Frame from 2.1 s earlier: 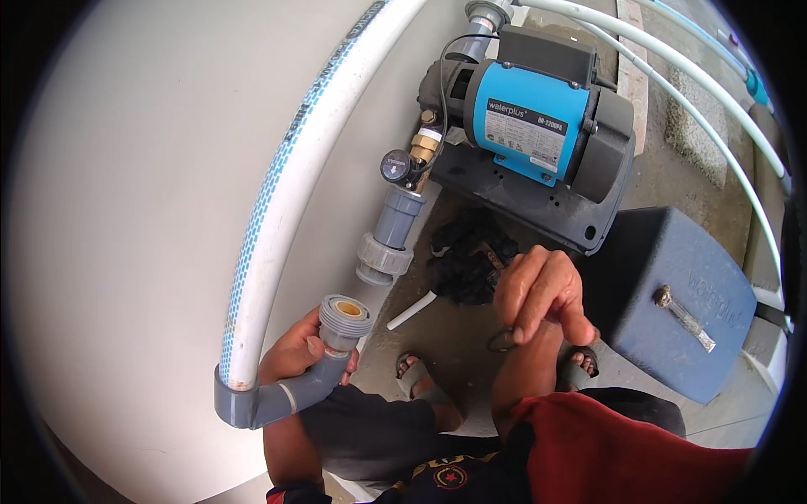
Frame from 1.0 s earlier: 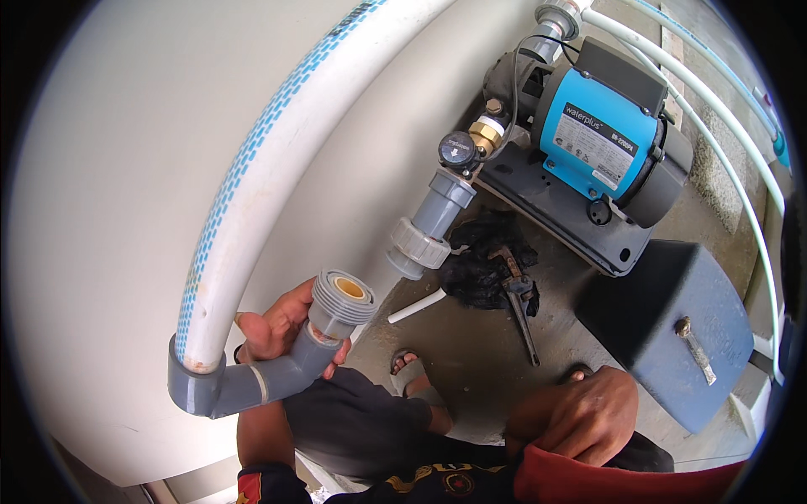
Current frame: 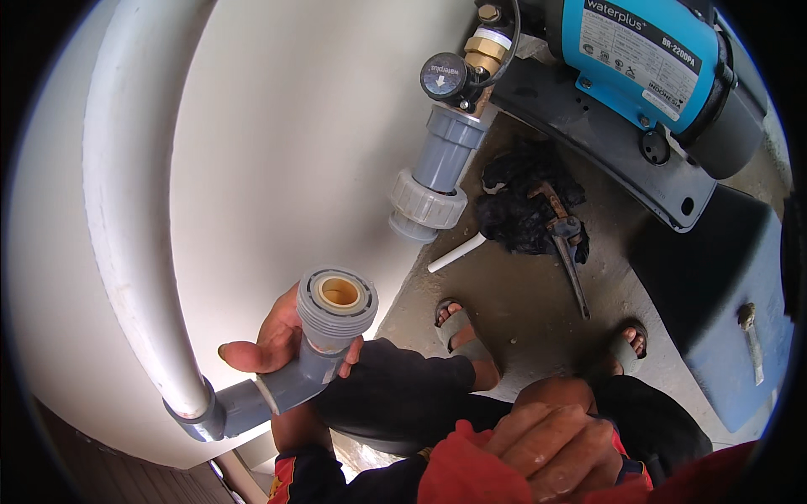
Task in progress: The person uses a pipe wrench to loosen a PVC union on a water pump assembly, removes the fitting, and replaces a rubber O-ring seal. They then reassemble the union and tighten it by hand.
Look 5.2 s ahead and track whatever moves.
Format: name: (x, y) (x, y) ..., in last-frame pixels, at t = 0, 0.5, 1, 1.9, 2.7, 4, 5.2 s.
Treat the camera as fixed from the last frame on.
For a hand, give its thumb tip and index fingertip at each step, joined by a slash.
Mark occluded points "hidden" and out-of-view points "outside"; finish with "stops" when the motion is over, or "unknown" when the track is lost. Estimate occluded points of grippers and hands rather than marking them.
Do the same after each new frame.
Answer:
white pipe with grey elbow and threaded union fitting: (271, 393) (273, 398) (275, 401) (274, 397) (271, 398) (283, 401) (285, 406)
left hand: (199, 355)/(346, 297) (206, 355)/(336, 282) (208, 364)/(363, 304) (202, 359)/(345, 301) (210, 371)/(314, 291) (227, 373)/(325, 322) (227, 385)/(346, 320)
right hand: (436, 450)/(439, 435) (423, 440)/(420, 424) (458, 441)/(450, 426) (487, 360)/(437, 331) (371, 357)/(351, 277) (383, 359)/(341, 306) (393, 357)/(399, 306)

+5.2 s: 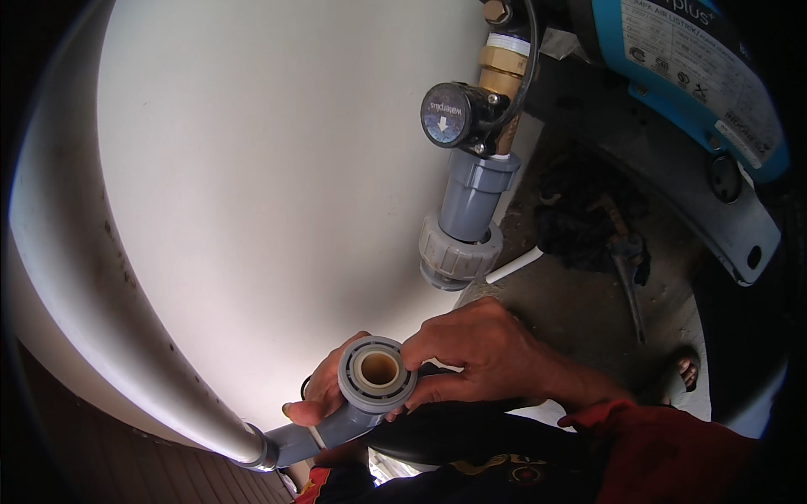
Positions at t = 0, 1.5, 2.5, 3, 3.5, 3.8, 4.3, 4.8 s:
white pipe with grey elbow and threaded union fitting: (318, 435) (335, 454) (344, 442) (345, 445) (349, 446) stops
left hand: (271, 415)/(379, 360) (290, 430)/(426, 372) (288, 391)/(440, 367) (308, 419)/(441, 380) (322, 428)/(447, 385) (322, 436)/(445, 376) (308, 420)/(434, 388) (312, 432)/(431, 393)
right hand: (408, 408)/(415, 367) (436, 415)/(402, 397) (442, 411)/(398, 376) (446, 406)/(426, 383) (443, 413)/(424, 386) (452, 401)/(431, 373) (468, 364)/(430, 360) (710, 211)/(724, 191)

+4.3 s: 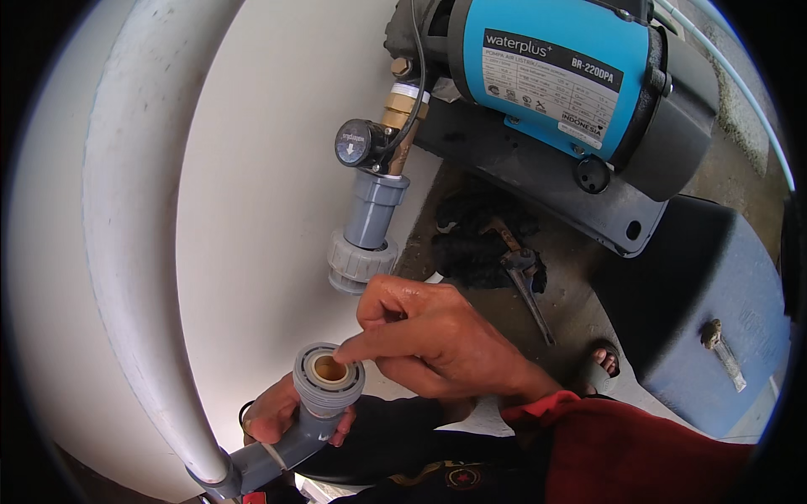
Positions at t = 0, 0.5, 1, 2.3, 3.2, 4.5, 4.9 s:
white pipe with grey elbow and threaded union fitting: (277, 455) (280, 453) (278, 457) (290, 467) (279, 453) (269, 463) (272, 461)
black rubber O-ring: (591, 174) (588, 179) (372, 314) (341, 383) (331, 370) (320, 379) (309, 381)
left hand: (236, 420)/(353, 392) (241, 430)/(351, 395) (243, 428)/(345, 336) (297, 444)/(311, 358) (309, 417)/(299, 365) (298, 421)/(293, 345) (295, 411)/(284, 328)
right hand: (382, 348)/(348, 338) (588, 203)/(598, 183) (395, 325)/(402, 309) (388, 425)/(356, 396) (361, 409)/(348, 342) (346, 425)/(317, 375) (343, 425)/(316, 333)

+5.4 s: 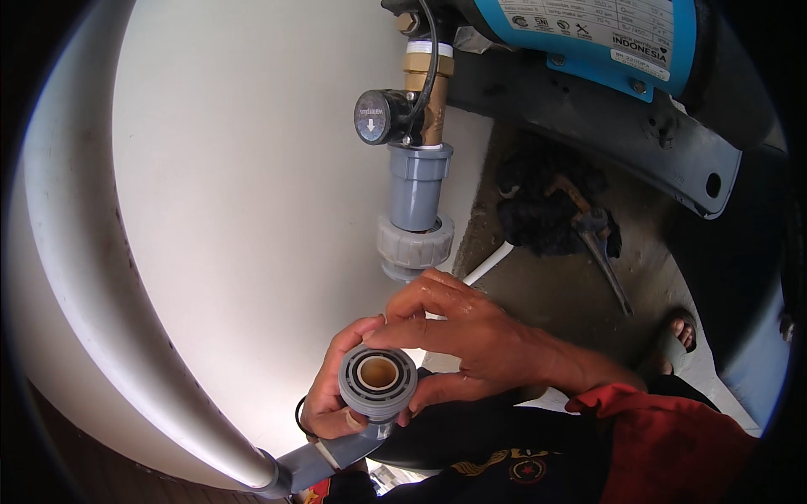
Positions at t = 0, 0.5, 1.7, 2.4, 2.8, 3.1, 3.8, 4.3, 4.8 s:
white pipe with grey elbow and threaded union fitting: (327, 455) (344, 449) (353, 451) (352, 449) (350, 450) (344, 455) (348, 425) (389, 364) (384, 350)
black rubber O-ring: (377, 372) (393, 365) (410, 365) (403, 360) (398, 361) (394, 369) (402, 331) (442, 271) hidden
grey ribbed PVC union nut: (415, 241) (415, 241) (415, 241) (415, 241) (415, 241) (415, 241) (415, 241) (421, 238) (425, 226)
left hand: (357, 415)/(370, 312) (384, 410)/(393, 315) (395, 415)/(411, 317) (399, 407)/(395, 302) (392, 407)/(382, 308) (368, 408)/(365, 358) (381, 376)/(388, 288) (416, 315)/(418, 236) (409, 301)/(414, 228)
right hand: (409, 410)/(370, 351) (410, 386)/(414, 371) (414, 349)/(425, 334) (431, 365)/(426, 362) (426, 367)/(429, 365) (443, 397)/(421, 368) (441, 353)/(445, 296) (453, 248)/(456, 187) (447, 266)/(451, 206)

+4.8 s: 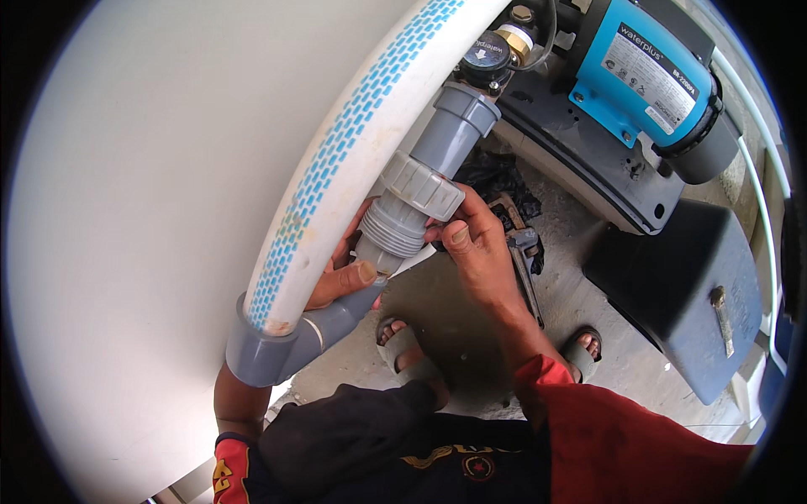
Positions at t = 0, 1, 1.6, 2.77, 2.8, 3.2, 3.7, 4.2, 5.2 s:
white pipe with grey elbow and threaded union fitting: (315, 333) (305, 354) (321, 360) (312, 338) (313, 334) (305, 336) (308, 333) (303, 333) (312, 338)
grey ribbed PVC union nut: (421, 186) (444, 136) stops
left hand: (371, 270)/(370, 199) (373, 272)/(375, 204) (369, 282)/(384, 206) (377, 276)/(373, 204) (377, 277)/(375, 205) (373, 275)/(371, 208) (361, 271)/(355, 210) (328, 182)/(380, 203) (350, 197)/(380, 202)
right hand: (455, 225)/(431, 182) (445, 215)/(414, 182) (431, 204)/(398, 167) (423, 254)/(406, 209) (413, 262)/(403, 212) (374, 269)/(380, 216) (366, 271)/(375, 217) (371, 266)/(386, 222) (372, 276)/(396, 220)

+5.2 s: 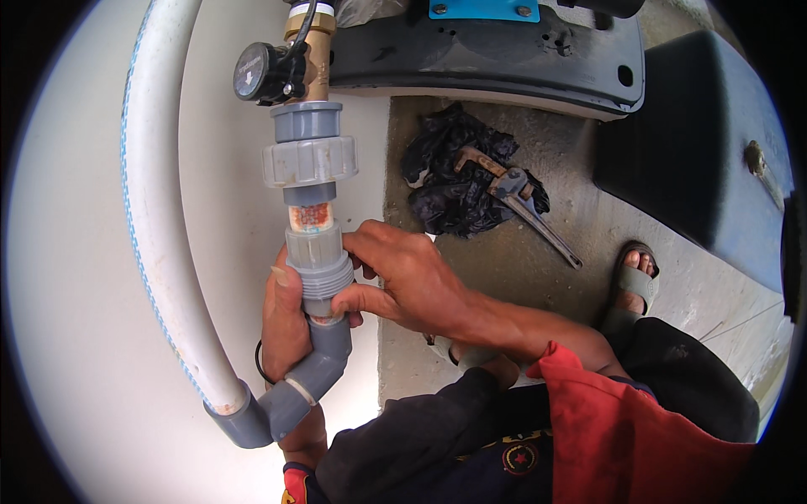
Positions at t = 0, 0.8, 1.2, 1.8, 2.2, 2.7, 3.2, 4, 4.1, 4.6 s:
white pipe with grey elbow and threaded union fitting: (303, 389) (315, 380) (328, 366) (396, 385) (457, 395) (475, 391) (494, 379) (494, 371) stops
grey ribbed PVC union nut: (310, 161) (310, 161) (319, 141) (320, 132) (294, 169) stops
left hand: (270, 262)/(324, 237) (274, 268)/(342, 226) (286, 277)/(331, 226) (359, 301)/(390, 220) (417, 302)/(434, 234) (422, 303)/(433, 222) (446, 311)/(451, 231) (446, 312)/(447, 229) (457, 304)/(445, 220) (459, 299)/(437, 206)
right hand: (334, 314)/(339, 250) (358, 199)/(381, 120) (317, 128)/(334, 105) (380, 107)/(367, 103) (419, 160)/(387, 172) (361, 218)/(359, 196) (371, 243)/(350, 220) (314, 223)/(301, 222) (345, 231)/(306, 249) (412, 208)/(349, 251)

